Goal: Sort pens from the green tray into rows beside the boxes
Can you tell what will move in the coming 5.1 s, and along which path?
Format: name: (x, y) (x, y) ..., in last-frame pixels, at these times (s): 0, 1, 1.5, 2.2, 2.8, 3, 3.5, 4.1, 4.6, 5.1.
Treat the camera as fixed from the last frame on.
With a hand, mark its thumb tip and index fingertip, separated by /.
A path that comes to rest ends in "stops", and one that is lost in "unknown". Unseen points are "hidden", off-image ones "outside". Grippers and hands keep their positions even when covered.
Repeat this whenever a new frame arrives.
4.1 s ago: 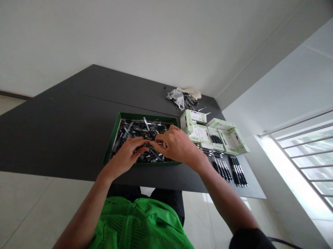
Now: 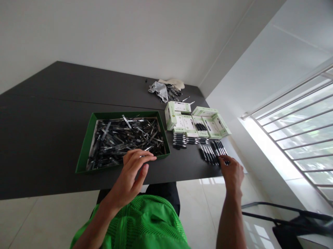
left hand: (147, 165)/(156, 160) (119, 170)/(118, 185) (113, 149)/(121, 156) (123, 149)/(131, 152) (123, 147)/(129, 150) (122, 145)/(125, 149) (125, 150)/(128, 155) stops
right hand: (221, 158)/(220, 157) (196, 156)/(190, 158) (186, 151)/(182, 151) (179, 152)/(175, 161) (178, 153)/(174, 162) (178, 153)/(174, 162) (178, 153)/(174, 162) (186, 154)/(179, 161) (235, 158)/(230, 155) (226, 163)/(219, 162)

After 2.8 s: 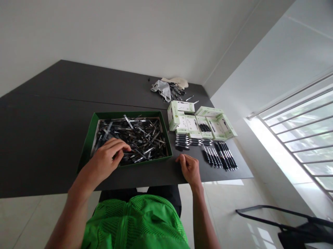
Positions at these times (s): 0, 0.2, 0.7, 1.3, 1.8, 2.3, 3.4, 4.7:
black and clear pen: (221, 157) (221, 157) (221, 157) (221, 157) (221, 157) (221, 156) (180, 172) (125, 175)
left hand: (124, 148)/(130, 151) (123, 147)/(126, 150) (126, 151)/(129, 157) (125, 151)/(128, 155) (125, 151)/(129, 155) (125, 151)/(129, 155) (143, 182)/(149, 159) (130, 176)/(140, 170)
right hand: (180, 155)/(176, 164) (181, 155)/(177, 164) (180, 155)/(177, 164) (189, 157)/(182, 163) (241, 162)/(236, 158) (231, 167)/(224, 165) (177, 174)/(178, 174) (157, 131)/(156, 132)

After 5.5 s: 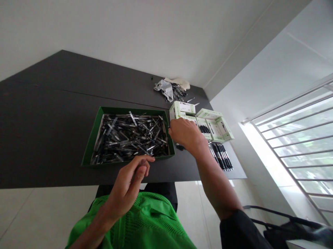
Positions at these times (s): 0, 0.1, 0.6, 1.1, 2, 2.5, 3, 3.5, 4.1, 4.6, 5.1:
black and clear pen: (142, 164) (143, 163) hidden hidden hidden hidden hidden hidden hidden (128, 161) (113, 143)
black and clear pen: (170, 124) (165, 117) (165, 139) (150, 150) (200, 144) (197, 144) stops
black and clear pen: (211, 158) (211, 158) (211, 158) (211, 158) hidden hidden hidden (211, 158) (199, 146) (150, 151) (135, 142)
left hand: (145, 166)/(152, 162) (146, 164)/(153, 160) (147, 164)/(155, 149) (150, 163)/(139, 140) (154, 169)/(155, 149) (156, 171)/(158, 154) (157, 171)/(160, 156) (160, 171)/(164, 158) (157, 169)/(164, 159) (135, 164)/(142, 155) (118, 144)/(124, 140)
right hand: (173, 127)/(172, 131) (165, 128)/(166, 132) (153, 152)/(153, 154) (150, 164)/(148, 156) (200, 143)/(199, 143) (197, 142)/(197, 141) (200, 145)/(200, 144) (212, 160)/(211, 159) (200, 155)/(198, 154) (146, 160)/(141, 159) (140, 142)/(143, 141)

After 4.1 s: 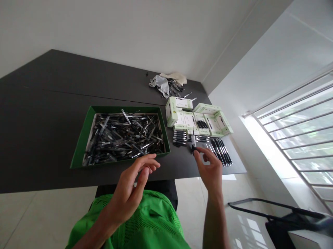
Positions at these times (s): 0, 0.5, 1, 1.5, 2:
black and clear pen: hidden (115, 162) (99, 143) (98, 142) (93, 137)
black and clear pen: (194, 142) (134, 150) (124, 142) hidden hidden
left hand: (147, 169)/(155, 157) (123, 164)/(131, 155) (105, 144)/(112, 139) (108, 144)/(113, 139) (105, 139)/(106, 136)
right hand: (195, 151)/(193, 150) (135, 160)/(131, 159) (132, 141)/(136, 140) (127, 145)/(129, 144) (151, 120)/(142, 118)

